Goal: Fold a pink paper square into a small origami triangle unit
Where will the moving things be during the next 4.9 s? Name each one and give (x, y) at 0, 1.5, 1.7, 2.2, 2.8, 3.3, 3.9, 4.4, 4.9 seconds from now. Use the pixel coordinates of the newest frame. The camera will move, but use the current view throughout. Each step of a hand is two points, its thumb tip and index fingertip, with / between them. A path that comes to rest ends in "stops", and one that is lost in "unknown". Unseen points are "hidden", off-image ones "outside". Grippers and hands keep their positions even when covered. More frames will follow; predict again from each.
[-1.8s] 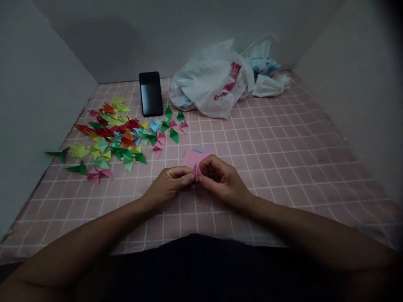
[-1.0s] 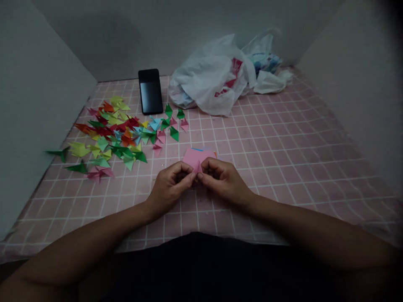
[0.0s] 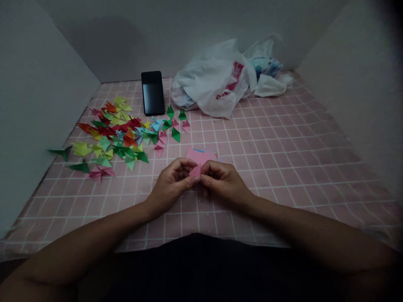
left hand: (202, 178)/(194, 170) (199, 175)/(195, 182) (197, 174)/(193, 181) (195, 172)/(191, 178) (194, 170)/(189, 173) (197, 173)/(194, 177) (196, 173)/(190, 174) (196, 172)/(190, 179) (196, 176)/(191, 179)
right hand: (194, 178)/(202, 181) (198, 173)/(202, 175) (199, 172)/(202, 174) (201, 169)/(205, 174) (201, 165)/(199, 166) (198, 173)/(201, 176) (192, 179)/(199, 182) stops

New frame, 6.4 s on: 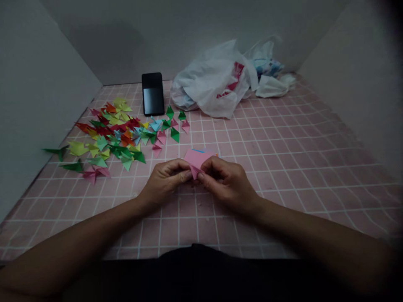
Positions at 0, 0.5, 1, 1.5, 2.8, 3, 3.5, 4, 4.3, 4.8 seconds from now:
left hand: (197, 173)/(196, 175) (196, 172)/(194, 174) (198, 176)/(196, 175) (197, 175)/(193, 175) (194, 169)/(192, 173) (195, 170)/(190, 170) (194, 170)/(189, 172) (191, 169)/(191, 172) (192, 171)/(193, 174) (189, 172)/(194, 176)
right hand: (198, 175)/(204, 181) (198, 174)/(200, 180) (199, 176)/(203, 182) (193, 177)/(199, 176) (199, 170)/(202, 172) (198, 173)/(199, 175) (198, 170)/(198, 169) (199, 170)/(198, 173) (197, 172)/(195, 177) (196, 176)/(198, 178)

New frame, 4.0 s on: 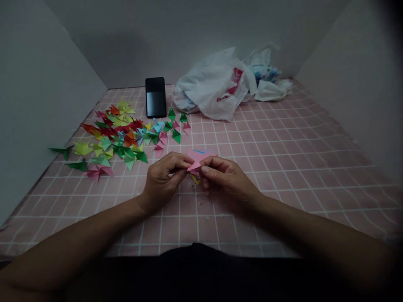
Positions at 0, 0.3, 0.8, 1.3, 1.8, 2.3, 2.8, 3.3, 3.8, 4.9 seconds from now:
right hand: (199, 168)/(199, 172) (197, 170)/(195, 175) (197, 175)/(199, 177) (196, 178)/(201, 179) (197, 178)/(201, 177) (208, 172)/(212, 171) (199, 170)/(206, 169) (199, 169)/(208, 169) (196, 175)/(208, 186) (194, 171)/(202, 179)

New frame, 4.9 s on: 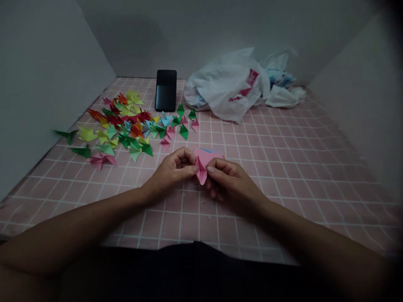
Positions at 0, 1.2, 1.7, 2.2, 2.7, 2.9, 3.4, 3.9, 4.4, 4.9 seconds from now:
small folded pink origami paper: (201, 171) (201, 180) (203, 181) (202, 181) (201, 181) (200, 181) (199, 180) (199, 182) (203, 182) (200, 172)
left hand: (200, 170)/(193, 165) (207, 176)/(203, 174) (207, 173)/(203, 175) (206, 170)/(202, 176) (204, 171)/(201, 176) (203, 172)/(200, 176) (203, 173)/(200, 177) (205, 174)/(201, 179) (208, 175)/(202, 177) (194, 167)/(194, 168)

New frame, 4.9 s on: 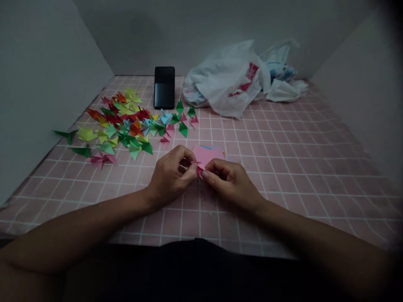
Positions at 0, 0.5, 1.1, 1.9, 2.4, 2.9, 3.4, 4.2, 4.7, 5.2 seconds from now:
small folded pink origami paper: (200, 169) (203, 170) (200, 167) (202, 170) (202, 172) (203, 174) (203, 174) (203, 175) (203, 176) (204, 178)
left hand: (194, 164)/(193, 165) (194, 167)/(194, 169) (201, 172)/(197, 159) (204, 161)/(203, 171) (210, 167)/(205, 171) (209, 170)/(203, 174) (210, 169)/(203, 175) (208, 172)/(202, 176) (209, 173)/(203, 179) (210, 175)/(203, 183)
right hand: (201, 172)/(208, 182) (210, 170)/(214, 171) (202, 171)/(206, 173) (203, 168)/(207, 169) (205, 164)/(207, 169) (203, 168)/(208, 171) (204, 167)/(210, 173) (205, 167)/(210, 172) (204, 167)/(210, 173) (208, 161)/(212, 172)

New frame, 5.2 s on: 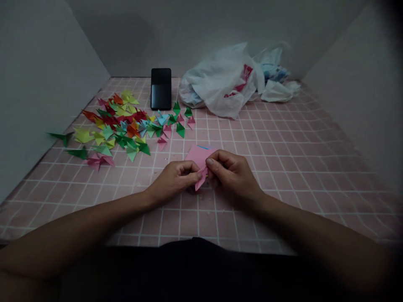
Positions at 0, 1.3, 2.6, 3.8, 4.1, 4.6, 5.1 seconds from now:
small folded pink origami paper: (201, 178) (202, 177) (199, 169) stops
left hand: (207, 175)/(200, 183) (206, 183)/(204, 179) (200, 172)/(196, 168) (201, 171)/(195, 163) (199, 168)/(195, 160) (205, 177)/(201, 161) (201, 170)/(199, 157)
right hand: (205, 161)/(209, 171) (204, 165)/(209, 175) (207, 170)/(205, 176) (201, 170)/(210, 169) (200, 170)/(210, 166) (201, 168)/(206, 162) (198, 169)/(203, 174)

